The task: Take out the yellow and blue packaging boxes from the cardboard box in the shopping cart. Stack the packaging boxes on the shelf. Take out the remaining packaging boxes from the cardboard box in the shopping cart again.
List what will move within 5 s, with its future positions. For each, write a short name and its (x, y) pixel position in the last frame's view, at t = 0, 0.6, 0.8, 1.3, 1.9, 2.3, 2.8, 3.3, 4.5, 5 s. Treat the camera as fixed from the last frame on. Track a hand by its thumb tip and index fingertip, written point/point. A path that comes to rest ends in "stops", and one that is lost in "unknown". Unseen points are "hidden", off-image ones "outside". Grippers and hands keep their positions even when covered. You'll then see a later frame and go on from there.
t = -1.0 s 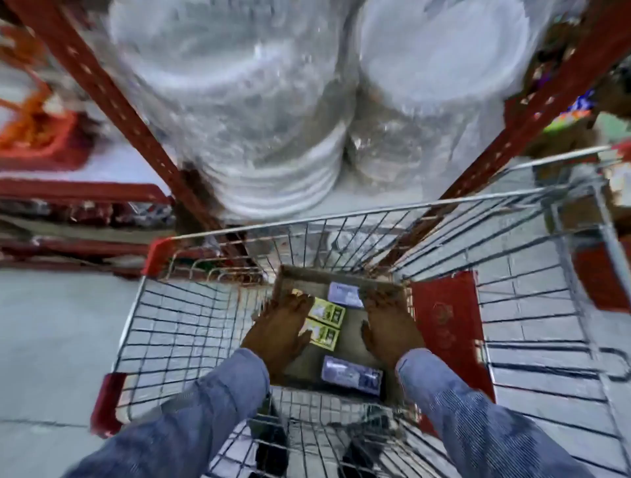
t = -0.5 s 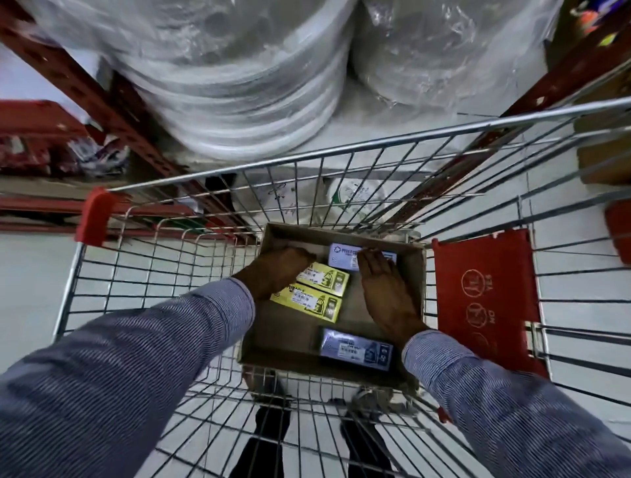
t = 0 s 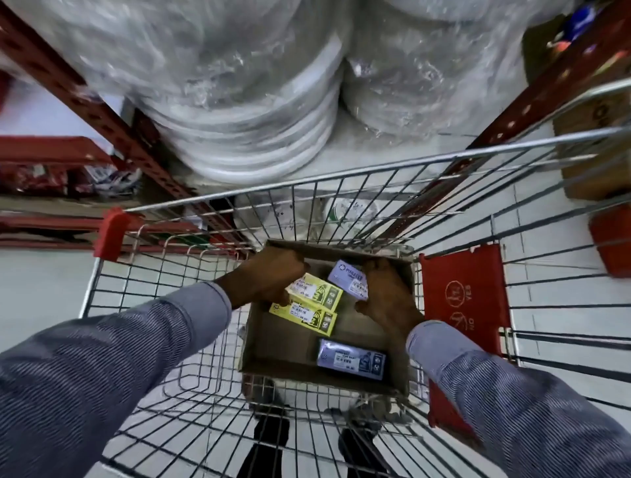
yellow packaging box: (304, 315) (304, 315) (304, 315) (304, 315) (304, 315) (304, 315) (304, 315) (304, 315) (313, 320) (295, 262)
blue packaging box: (351, 360) hidden hidden hidden hidden hidden hidden hidden (339, 356) (367, 304)

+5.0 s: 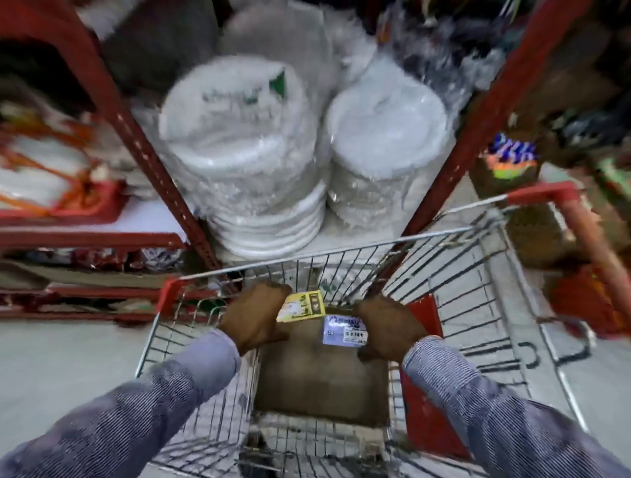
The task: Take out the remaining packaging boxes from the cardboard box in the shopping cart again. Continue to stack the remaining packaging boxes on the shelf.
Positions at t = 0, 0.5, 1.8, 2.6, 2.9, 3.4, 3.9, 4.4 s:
yellow packaging box: (300, 306) outside outside outside stops
blue packaging box: (346, 331) (421, 53) outside outside stops
left hand: (297, 334)/(290, 304) (111, 82)/outside unknown
right hand: (359, 358)/(359, 320) (444, 134)/(443, 40) outside unknown

